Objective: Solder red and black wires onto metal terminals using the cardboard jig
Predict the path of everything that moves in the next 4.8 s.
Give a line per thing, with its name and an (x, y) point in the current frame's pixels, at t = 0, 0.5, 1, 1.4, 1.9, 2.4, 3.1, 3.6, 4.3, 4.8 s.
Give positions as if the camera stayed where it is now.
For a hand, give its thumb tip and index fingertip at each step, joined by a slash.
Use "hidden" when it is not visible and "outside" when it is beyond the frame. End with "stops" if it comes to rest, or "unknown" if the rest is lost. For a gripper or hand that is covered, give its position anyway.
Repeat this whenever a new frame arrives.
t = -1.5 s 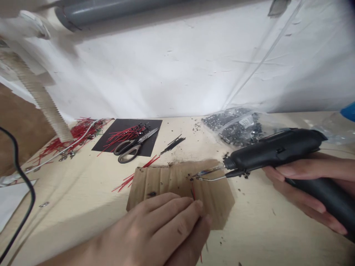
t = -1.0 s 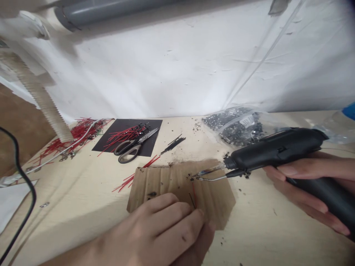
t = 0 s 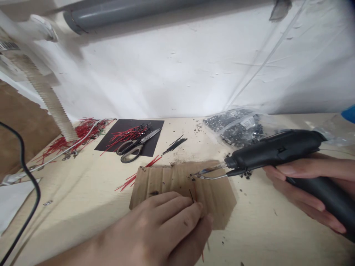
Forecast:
black soldering gun: (290, 151) (290, 151) (289, 151) (289, 151) (289, 151) (288, 151) (288, 152) (282, 152) stops
red and black wire pair: (194, 198) (193, 197) (197, 194) stops
left hand: (208, 224)/(216, 219) (207, 220)/(216, 215) (206, 222)/(218, 214) (207, 215)/(218, 209) (207, 213)/(216, 209) (208, 215)/(213, 209) (208, 217)/(212, 210) (208, 219)/(213, 210) (207, 220)/(215, 209) (207, 220)/(216, 208)
right hand: (271, 164)/(298, 192) (271, 164)/(302, 195) (270, 162)/(287, 188) (272, 162)/(288, 187) (270, 164)/(293, 192) (269, 164)/(291, 191) (272, 167)/(282, 188) (265, 168)/(289, 195) (266, 169)/(287, 195) (266, 170)/(285, 192)

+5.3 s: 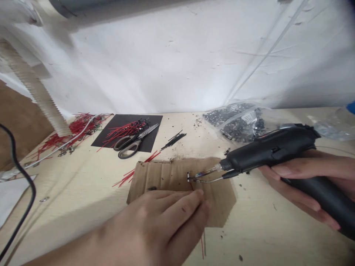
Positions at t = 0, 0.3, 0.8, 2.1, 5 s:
right hand: (267, 166)/(291, 190) (267, 166)/(289, 188) (268, 164)/(294, 189) (271, 164)/(286, 182) (268, 163)/(283, 187)

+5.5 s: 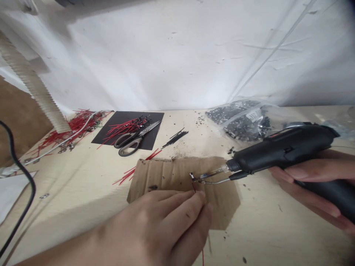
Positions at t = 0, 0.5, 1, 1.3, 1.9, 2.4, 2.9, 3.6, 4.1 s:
left hand: (206, 216)/(211, 204) (206, 218)/(211, 205) (208, 218)/(213, 206) (209, 217)/(219, 208) (209, 218)/(218, 205) (209, 217)/(219, 208) (209, 217)/(222, 208) (208, 214)/(214, 204) (209, 217)/(214, 204)
right hand: (274, 165)/(302, 196) (277, 164)/(298, 193) (276, 167)/(304, 195) (273, 165)/(308, 196) (276, 165)/(295, 191) (278, 166)/(301, 193) (274, 165)/(299, 192) (278, 167)/(305, 194) (276, 166)/(300, 193)

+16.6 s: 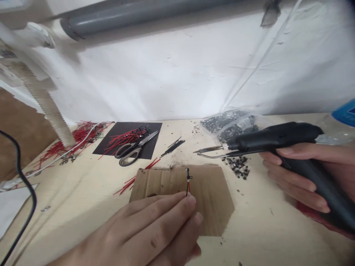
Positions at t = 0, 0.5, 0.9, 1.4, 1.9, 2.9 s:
red and black wire pair: (188, 191) (188, 192) (188, 193) (188, 194) (186, 202) (186, 202)
small metal terminal: (189, 174) (190, 177) (191, 179) (193, 182) stops

